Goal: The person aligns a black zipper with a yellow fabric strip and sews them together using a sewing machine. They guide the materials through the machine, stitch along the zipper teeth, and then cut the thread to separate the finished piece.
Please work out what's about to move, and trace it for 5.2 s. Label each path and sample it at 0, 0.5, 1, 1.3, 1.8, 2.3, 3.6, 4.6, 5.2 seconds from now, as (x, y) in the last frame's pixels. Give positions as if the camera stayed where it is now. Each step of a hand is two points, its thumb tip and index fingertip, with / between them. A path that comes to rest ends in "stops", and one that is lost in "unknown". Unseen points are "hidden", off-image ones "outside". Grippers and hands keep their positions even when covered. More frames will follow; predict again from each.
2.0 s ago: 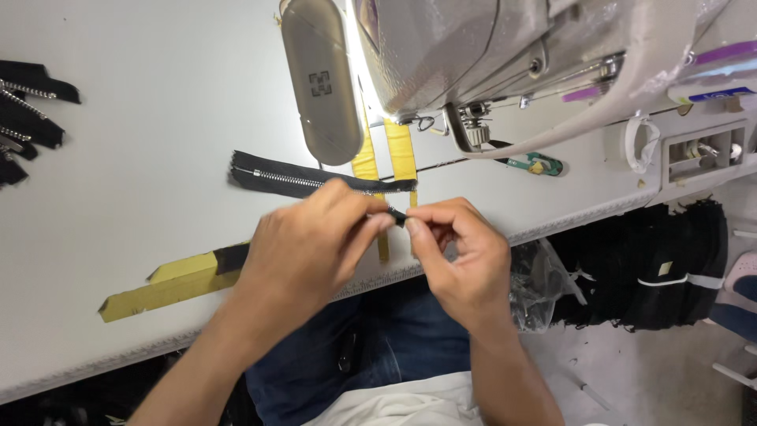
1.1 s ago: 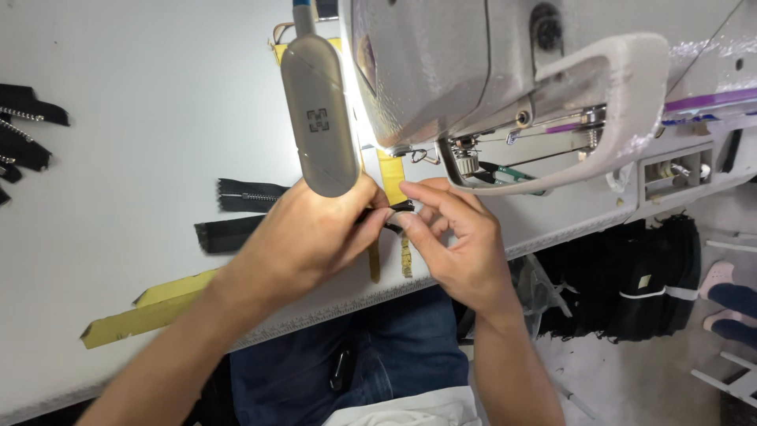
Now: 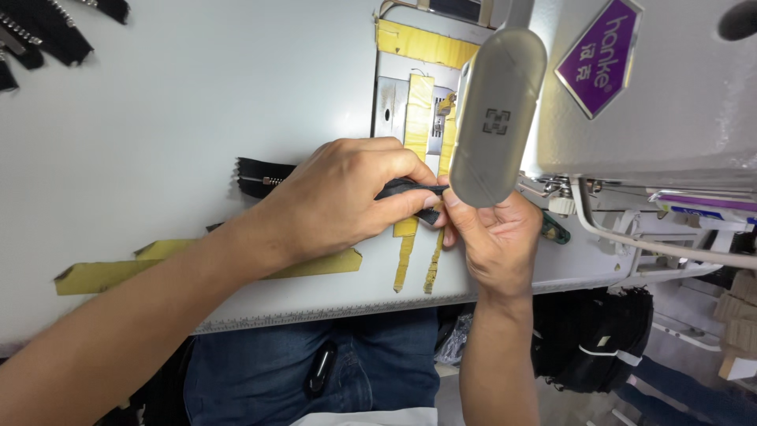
black zipper with black fabric strip: (337, 189) (344, 191) (369, 218) (369, 218) (364, 200) (359, 201) (367, 137) (359, 121) (355, 120)
left hand: (429, 197)/(432, 186) (428, 189)/(433, 187) (434, 183)/(423, 212) (435, 185)/(432, 207) (430, 197)/(425, 218) (447, 215)/(457, 212) (404, 114)/(397, 135) (406, 96)/(400, 113) (407, 103)/(395, 120)
right hand: (448, 193)/(444, 193) (455, 192)/(450, 193) (485, 192)/(449, 213) (467, 194)/(441, 211) (456, 204)/(450, 200) (474, 227)/(471, 216) (470, 181)/(479, 194) (497, 172)/(493, 175) (476, 176)/(484, 169)

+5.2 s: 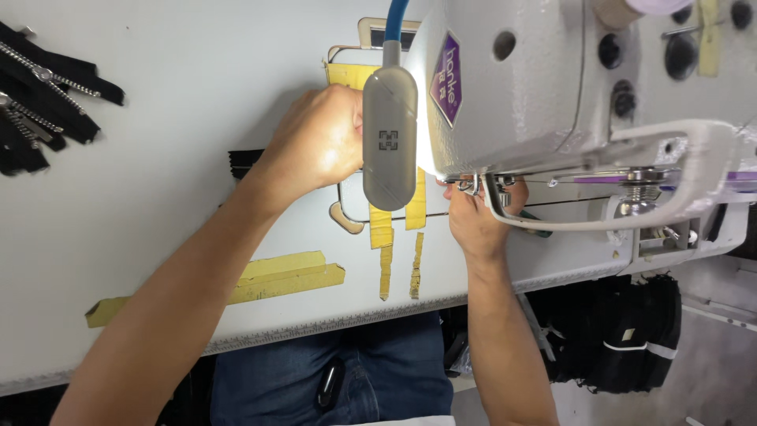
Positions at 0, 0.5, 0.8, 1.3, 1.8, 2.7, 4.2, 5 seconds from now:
black zipper with black fabric strip: (325, 156) (310, 188) (342, 209) (382, 236) (384, 233) (391, 245) (394, 239) (397, 231)
left hand: (363, 137)/(352, 153) (389, 204)/(366, 194) (392, 226)/(385, 221) (344, 192)/(329, 171) (364, 185)/(350, 170) (383, 191)/(380, 186) (384, 192)/(385, 192) (397, 192)/(393, 178)
right hand: (451, 188)/(455, 182) (433, 223)/(437, 188) (423, 253)/(422, 230) (418, 312)/(427, 288) (356, 229)/(381, 208) (406, 196)/(403, 203) (411, 209)/(400, 189) (418, 206)/(400, 173)

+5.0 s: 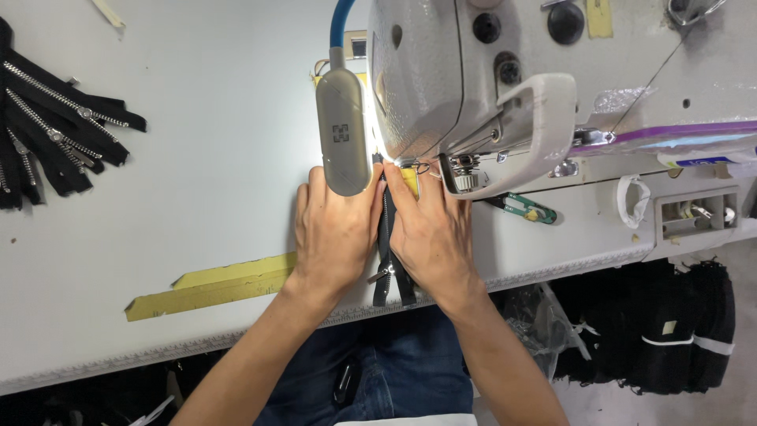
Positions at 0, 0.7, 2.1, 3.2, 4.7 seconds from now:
left hand: (380, 182)/(377, 169) (375, 177)/(361, 188) (388, 174)/(382, 155) (368, 179)/(358, 177) (371, 174)/(353, 161)
right hand: (406, 195)/(385, 164) (388, 213)/(386, 162) (398, 193)/(388, 160) (392, 195)/(390, 185) (383, 199)/(381, 169)

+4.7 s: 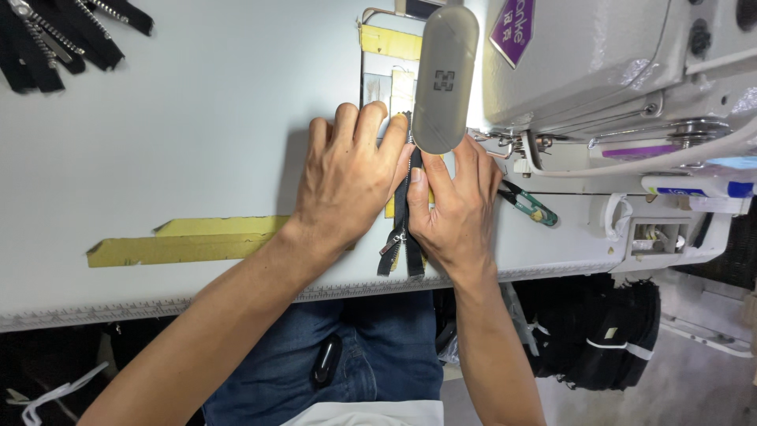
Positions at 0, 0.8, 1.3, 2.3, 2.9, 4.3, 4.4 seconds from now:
black zipper with black fabric strip: (407, 189) (421, 185) (419, 185) (412, 191) (410, 190) (422, 179) (422, 182)
left hand: (408, 143)/(394, 125) (426, 148)/(429, 127) (425, 151)/(417, 141) (425, 156)/(417, 146) (416, 154)/(410, 140) (418, 251)/(419, 239) (421, 254)/(420, 241)
right hand: (420, 172)/(420, 140) (433, 169)/(441, 135) (430, 167)/(440, 135) (426, 169)/(429, 136) (425, 166)/(430, 139) (427, 273)/(428, 262) (425, 271)/(427, 265)

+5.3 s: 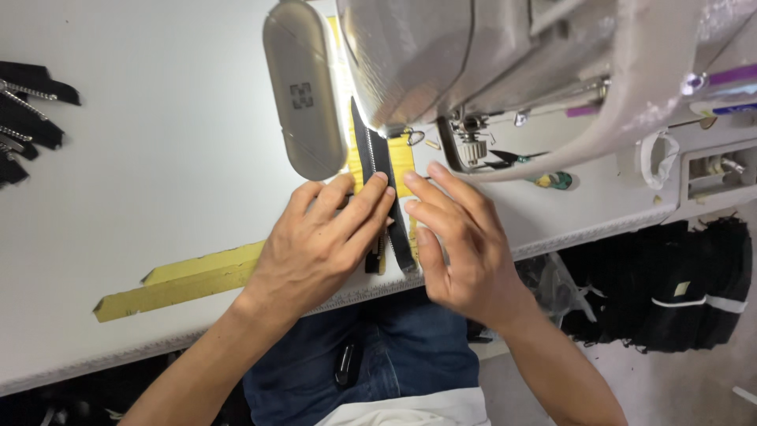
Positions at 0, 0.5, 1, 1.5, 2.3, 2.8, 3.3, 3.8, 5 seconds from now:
black zipper with black fabric strip: (376, 166) (373, 186) (370, 189) (372, 173) (380, 181) (367, 171) (371, 161) stops
left hand: (371, 210)/(389, 192) (354, 173)/(369, 167) (337, 169)/(360, 176) (369, 165)/(354, 159) (355, 167)/(374, 147) (356, 149)/(352, 129) (351, 146)/(344, 134) (359, 140)/(342, 121) (339, 252)/(348, 224)
right hand: (423, 225)/(412, 205) (404, 208)/(391, 185) (394, 203)/(384, 184) (384, 194)/(375, 175) (391, 192)/(371, 177) (383, 173)/(365, 148) (387, 164)/(379, 137) (382, 169)/(375, 149) (395, 249)/(406, 224)

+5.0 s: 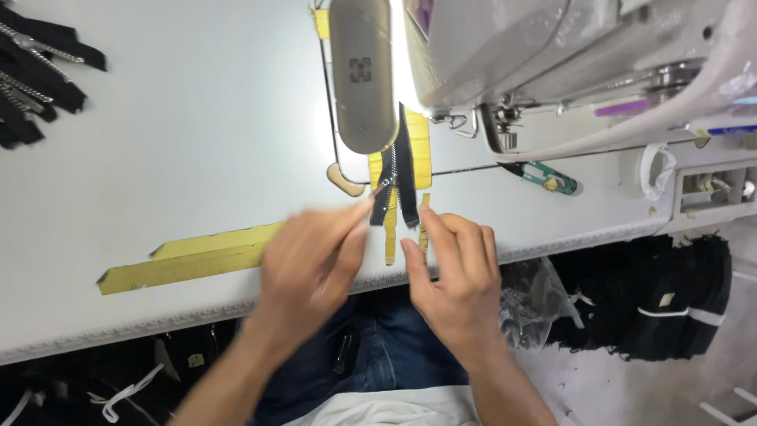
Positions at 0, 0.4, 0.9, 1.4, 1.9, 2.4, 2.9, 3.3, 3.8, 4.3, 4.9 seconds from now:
black zipper with black fabric strip: (399, 148) (399, 140) (403, 148) (399, 141) (399, 147) (402, 152) (390, 158) (393, 164) (386, 157) (397, 142) (395, 143)
left hand: (361, 232)/(371, 205) (387, 246)/(398, 227) (400, 218)/(412, 184) (411, 223)/(416, 189) (368, 134)/(385, 146) (363, 146)/(387, 150) (361, 143)/(367, 142) (368, 146)/(373, 146) (340, 128)/(365, 106) (367, 133)/(369, 139) (375, 132)/(387, 120)
right hand: (410, 236)/(424, 211) (421, 225)/(417, 219) (415, 233)/(412, 217) (432, 177)/(414, 163) (438, 183)/(411, 164) (440, 155)/(427, 139) (425, 162)/(398, 144) (422, 160)/(397, 138) (438, 156)/(408, 138) (436, 154)/(404, 119) (438, 162)/(396, 134)

